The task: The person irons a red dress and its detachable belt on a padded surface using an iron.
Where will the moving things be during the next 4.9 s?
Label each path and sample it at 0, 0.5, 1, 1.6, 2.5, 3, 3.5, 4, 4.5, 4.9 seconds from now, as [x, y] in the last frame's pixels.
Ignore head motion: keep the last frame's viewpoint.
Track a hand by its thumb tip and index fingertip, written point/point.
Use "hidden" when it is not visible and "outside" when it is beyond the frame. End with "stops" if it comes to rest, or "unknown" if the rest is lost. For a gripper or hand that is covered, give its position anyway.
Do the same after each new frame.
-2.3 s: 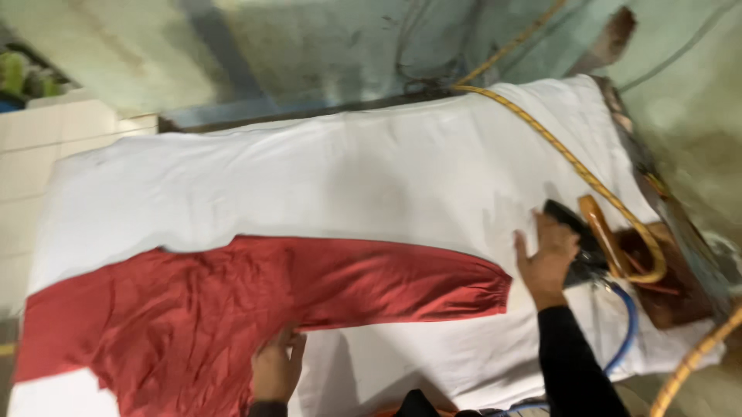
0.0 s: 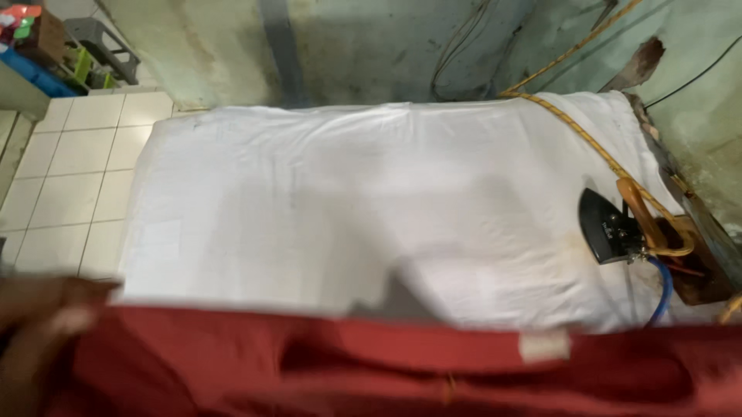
red long-sleeved dress: [406, 376] [394, 244] [388, 243] [389, 232] [394, 242] [404, 252] [386, 268] [401, 270] [398, 255] [395, 252]
left hand: [214, 297]/[207, 297] [296, 144]/[292, 148] [328, 170]/[321, 163] [357, 179]/[342, 160] [347, 258]/[328, 240] [336, 272]/[319, 250] [307, 384]/[286, 379] [275, 374]/[274, 372] [328, 317]/[312, 291] [370, 250]/[363, 229]

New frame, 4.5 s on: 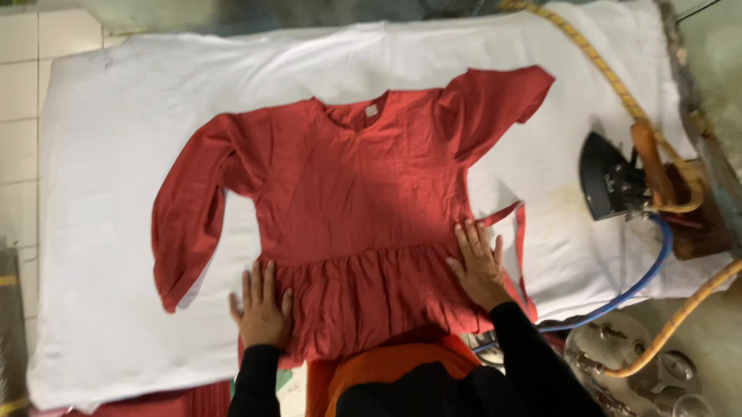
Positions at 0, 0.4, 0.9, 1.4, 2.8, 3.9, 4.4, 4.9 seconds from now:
left hand: [290, 297]/[269, 269] [332, 222]/[323, 199] [347, 122]/[348, 119] [357, 126]/[351, 113] [342, 146]/[344, 126] [330, 125]/[332, 122] [341, 121]/[331, 115] [332, 114]/[325, 109]
right hand: [450, 262]/[460, 231] [524, 197]/[540, 175] [431, 174]/[430, 162] [368, 128]/[368, 125] [352, 119]/[354, 118] [355, 125]/[357, 126] [354, 123]/[365, 113] [364, 117]/[364, 113]

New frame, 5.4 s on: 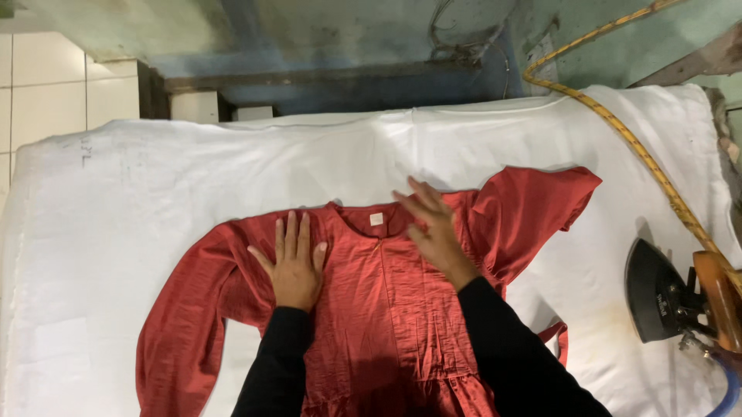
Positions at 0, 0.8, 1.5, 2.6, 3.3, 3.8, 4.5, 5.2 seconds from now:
black steam iron with wooden handle: [672, 295] [672, 295] [672, 295] [548, 369] [449, 175] [449, 343] [423, 195] [372, 232]
left hand: [324, 244]/[307, 217] [334, 235]/[315, 203] [336, 386]/[308, 356] [333, 390]/[306, 361] [318, 355]/[300, 333] [421, 198]/[410, 187] [303, 212]/[293, 203] [270, 221]/[252, 212]
right hand: [417, 229]/[400, 198] [428, 220]/[429, 188] [515, 344]/[523, 316] [579, 404]/[602, 349] [472, 184]/[472, 176] [474, 368]/[477, 352] [437, 203]/[437, 192] [388, 240]/[393, 233]

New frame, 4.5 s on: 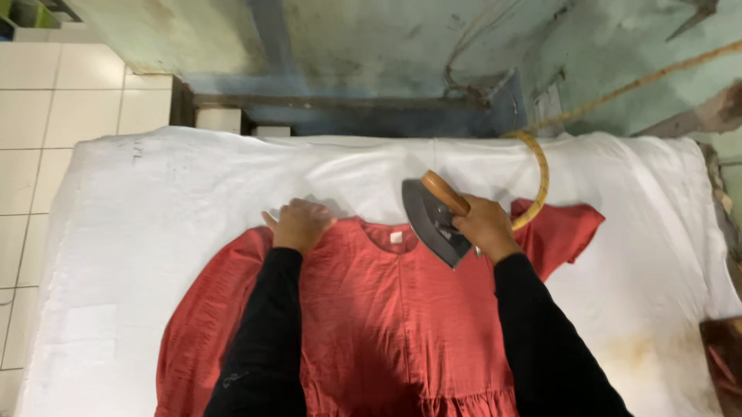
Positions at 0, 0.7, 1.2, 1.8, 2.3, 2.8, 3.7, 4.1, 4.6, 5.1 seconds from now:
red long-sleeved dress: [400, 342] [400, 342] [400, 342] [400, 342] [400, 342] [404, 368] [397, 365] [397, 365] [397, 360] [413, 374]
black steam iron with wooden handle: [441, 218] [394, 248] [358, 287] [315, 225] [322, 359] outside [450, 262] [431, 247] [409, 394] [507, 390]
left hand: [332, 224]/[323, 216] [299, 232]/[284, 222] [256, 247]/[242, 241] [263, 312]/[251, 294] [265, 368]/[241, 364] outside [311, 316]/[300, 291] [308, 294]/[292, 263] [303, 416]/[287, 394] outside/[293, 405]
right hand: [455, 225]/[455, 216] [411, 254]/[414, 249] [375, 302]/[377, 293] [327, 236]/[332, 223] [331, 379]/[330, 367] outside [465, 275]/[467, 265] [454, 265]/[451, 249] outside/[422, 416] outside/[532, 400]

